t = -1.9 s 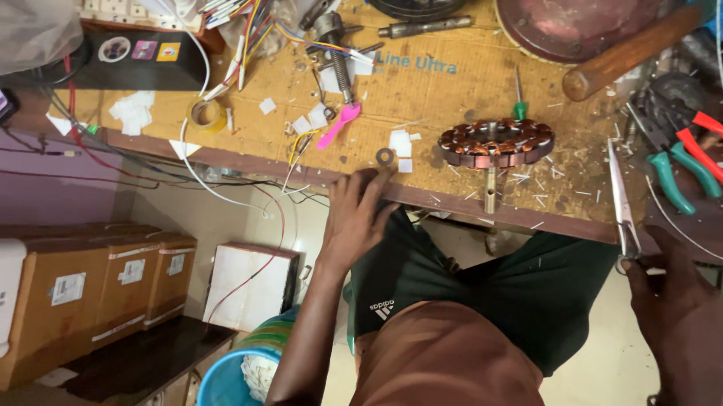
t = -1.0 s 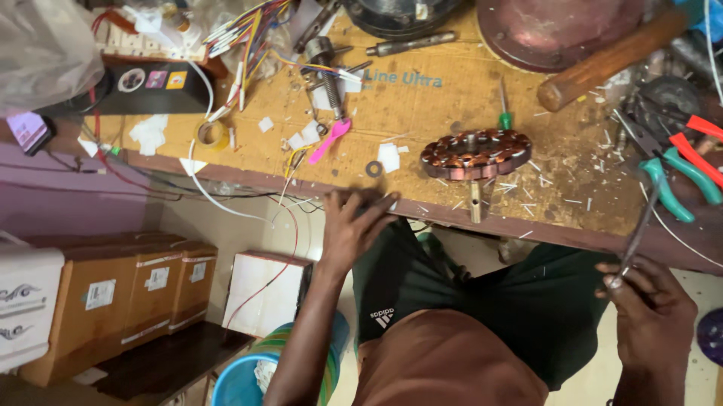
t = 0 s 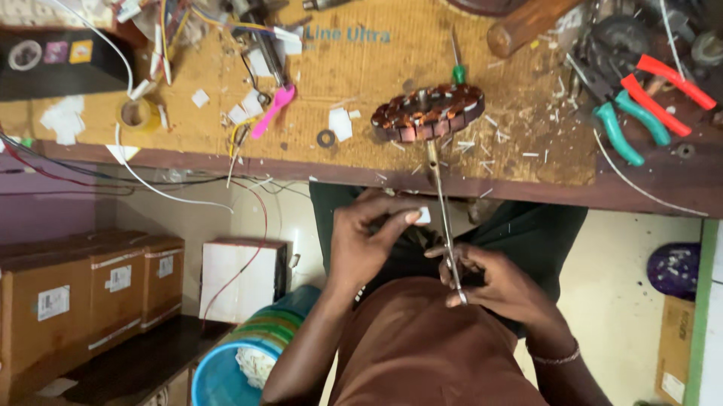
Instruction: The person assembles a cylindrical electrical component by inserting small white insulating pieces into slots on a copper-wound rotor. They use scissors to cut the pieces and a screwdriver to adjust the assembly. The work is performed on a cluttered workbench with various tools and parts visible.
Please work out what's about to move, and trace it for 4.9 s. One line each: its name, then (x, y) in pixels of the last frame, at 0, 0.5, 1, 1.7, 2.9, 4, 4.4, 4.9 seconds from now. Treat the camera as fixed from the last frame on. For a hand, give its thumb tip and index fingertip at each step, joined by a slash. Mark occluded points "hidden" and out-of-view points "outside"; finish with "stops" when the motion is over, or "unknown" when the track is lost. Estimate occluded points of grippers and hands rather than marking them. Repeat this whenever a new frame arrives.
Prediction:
steel scissors: (447, 235) (440, 249) (438, 251) (565, 144) (558, 124) stops
small white insulating piece: (423, 214) (416, 209) (414, 213) (413, 208) (425, 235) (437, 217) (436, 242) (434, 248)
left hand: (412, 218)/(415, 205) (411, 207)/(412, 204) (409, 209)/(412, 207) (406, 208)/(409, 205) (419, 233)/(423, 232) (430, 223)/(432, 215) (423, 242)/(425, 235) (424, 245)/(426, 242)
right hand: (443, 304)/(431, 257) (447, 320)/(425, 275) (447, 315)/(430, 284) (566, 195)/(597, 165) (434, 242)/(443, 234) (443, 217)/(447, 208) (435, 240)/(449, 238) (441, 248)/(451, 238)

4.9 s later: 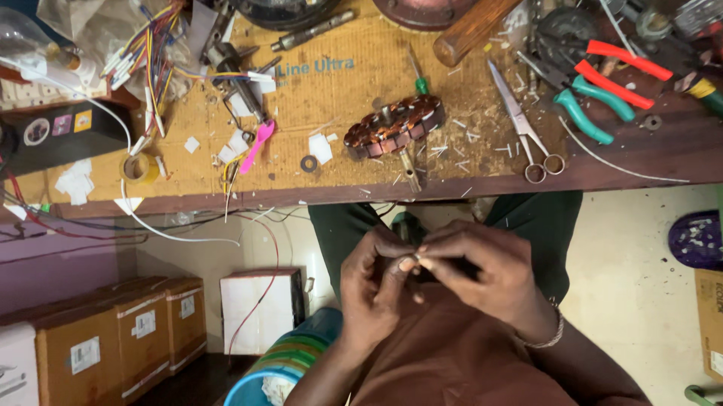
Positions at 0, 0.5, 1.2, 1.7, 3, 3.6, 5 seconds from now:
copper-wound rotor with shaft: (394, 126) (394, 126) (394, 126) (394, 126) (392, 127) (412, 132) (414, 133)
small white insulating piece: (417, 257) (417, 242) (430, 266) (491, 219) (398, 151) (447, 128) (426, 132)
left hand: (410, 256)/(412, 252) (403, 245)/(405, 238) (429, 278)/(419, 260) (413, 197)/(406, 160) (405, 138)/(406, 92) (415, 144)/(419, 104) (420, 146)/(426, 107)
right hand: (426, 257)/(433, 246) (423, 240)/(428, 233) (444, 260)/(445, 261) (497, 219)/(498, 206) (409, 154)/(413, 144) (455, 126)/(464, 119) (440, 132)/(442, 125)

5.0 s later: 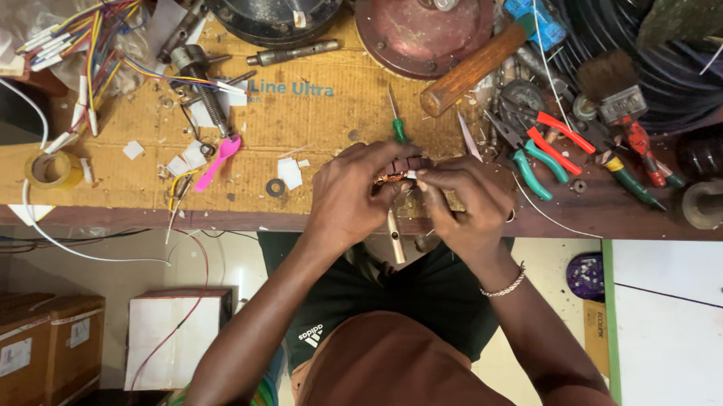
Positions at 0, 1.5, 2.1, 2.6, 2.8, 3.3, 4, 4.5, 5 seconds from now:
copper-wound rotor with shaft: (395, 173) (415, 173) (414, 170) (406, 171) (407, 173) (402, 174) (388, 209) (383, 222) (379, 220)
small white insulating piece: (411, 175) (419, 181) (425, 175) (420, 173) (419, 174) (414, 176) (403, 212) (395, 229) (391, 233)
left hand: (402, 186)/(413, 151) (415, 190)/(418, 150) (417, 185)/(416, 159) (412, 180)/(409, 160) (414, 182)/(410, 162) (411, 183)/(405, 168) (387, 225)/(396, 187) (396, 229)/(375, 201) (392, 229)/(373, 208)
right hand: (424, 177)/(428, 171) (432, 184)/(435, 178) (440, 187)/(436, 174) (430, 182)/(432, 176) (425, 180)/(426, 175) (433, 186)/(424, 178) (408, 212)/(417, 180) (394, 222)/(395, 192) (395, 225)/(392, 201)

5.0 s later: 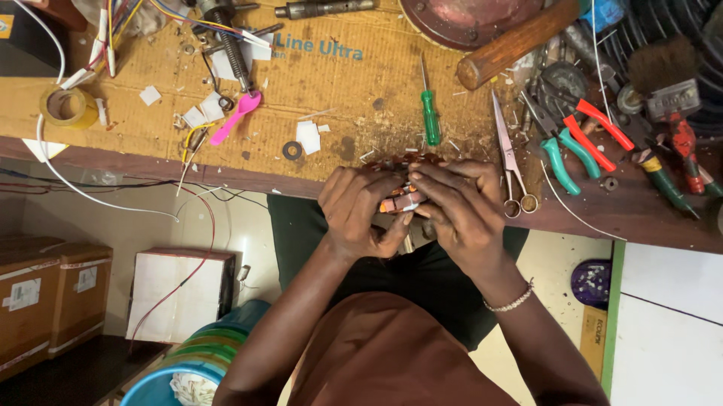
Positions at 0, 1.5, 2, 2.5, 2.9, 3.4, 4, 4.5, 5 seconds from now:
steel scissors: (508, 158) (508, 158) (508, 158) (508, 158) (508, 158) (521, 158) (510, 218) (403, 262) (409, 269)
copper-wound rotor with shaft: (403, 189) (406, 186) (402, 186) (415, 150) (391, 130) stops
small white insulating piece: hidden hidden hidden hidden (317, 138) (319, 165) (304, 196) (394, 236) (396, 238)
left hand: (411, 203)/(394, 179) (365, 205)/(389, 167) (377, 203)/(378, 171) (376, 173)/(392, 145) (347, 173)/(321, 104) (324, 198)/(314, 169) (296, 203)/(287, 181) (388, 233)/(391, 230) (393, 233)/(395, 232)
right hand: (416, 199)/(416, 173) (435, 193)/(431, 160) (424, 190)/(424, 162) (441, 153)/(441, 122) (511, 169)/(522, 158) (525, 208)/(539, 197) (504, 265)/(519, 225) (406, 342)/(386, 294) (409, 342)/(396, 304)

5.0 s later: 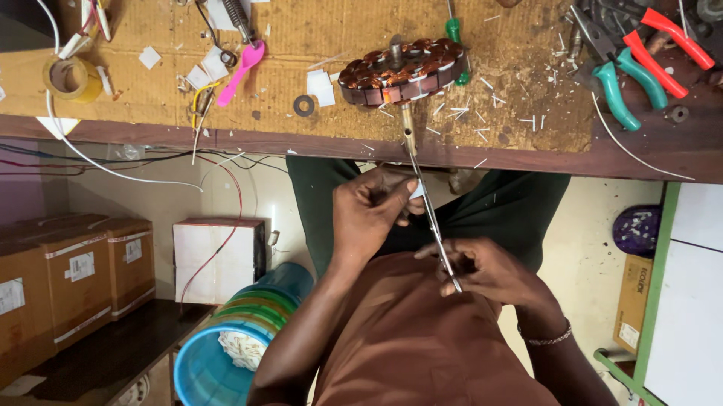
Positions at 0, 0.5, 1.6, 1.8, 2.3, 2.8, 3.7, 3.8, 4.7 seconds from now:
steel scissors: (433, 222) (500, 218) (545, 59) stops
small white insulating piece: (416, 189) (399, 182) (412, 202) (405, 204) (417, 178) (448, 168) (427, 198) (427, 200) (419, 188)
left hand: (411, 184)/(414, 183) (391, 187)/(397, 174) (407, 203)/(406, 202) (398, 204)/(402, 204) (400, 182)/(401, 178) (448, 167)/(448, 162) (421, 200)/(419, 192) (418, 196)/(416, 197) (406, 187)/(409, 185)
right hand: (437, 297)/(422, 260) (491, 264)/(479, 228) (418, 205)/(423, 193) (419, 213)/(417, 202) (424, 184)/(429, 172) (465, 179)/(458, 172) (437, 197)/(442, 189) (435, 199)/(444, 194) (432, 189)/(433, 175)

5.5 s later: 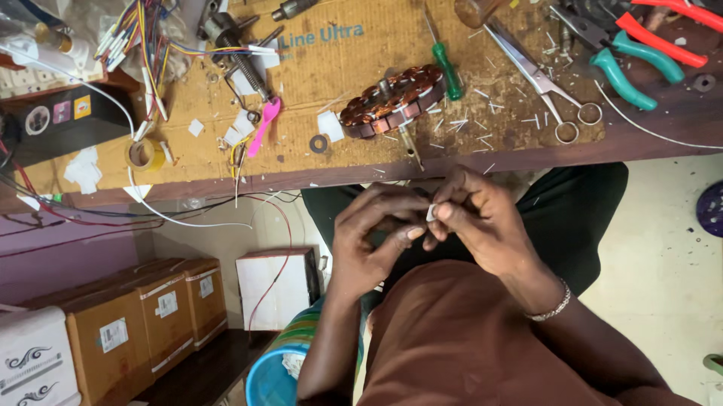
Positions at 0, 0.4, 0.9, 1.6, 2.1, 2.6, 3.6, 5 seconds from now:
small white insulating piece: (432, 212) (437, 217) (581, 180) (574, 183) (527, 93) (507, 93) (502, 95) (499, 98)
left hand: (419, 228)/(420, 203) (434, 215)/(435, 211) (388, 164)/(387, 99) (394, 144)/(383, 78) (394, 139)/(381, 73) (394, 130)/(375, 64) (397, 127)/(377, 60) (385, 125)/(384, 75)
right hand: (440, 208)/(441, 208) (442, 212)/(442, 215) (584, 189)/(580, 167) (583, 180)/(578, 177) (541, 94)/(543, 91) (519, 92)/(519, 87) (512, 95)/(512, 90) (509, 100)/(507, 92)

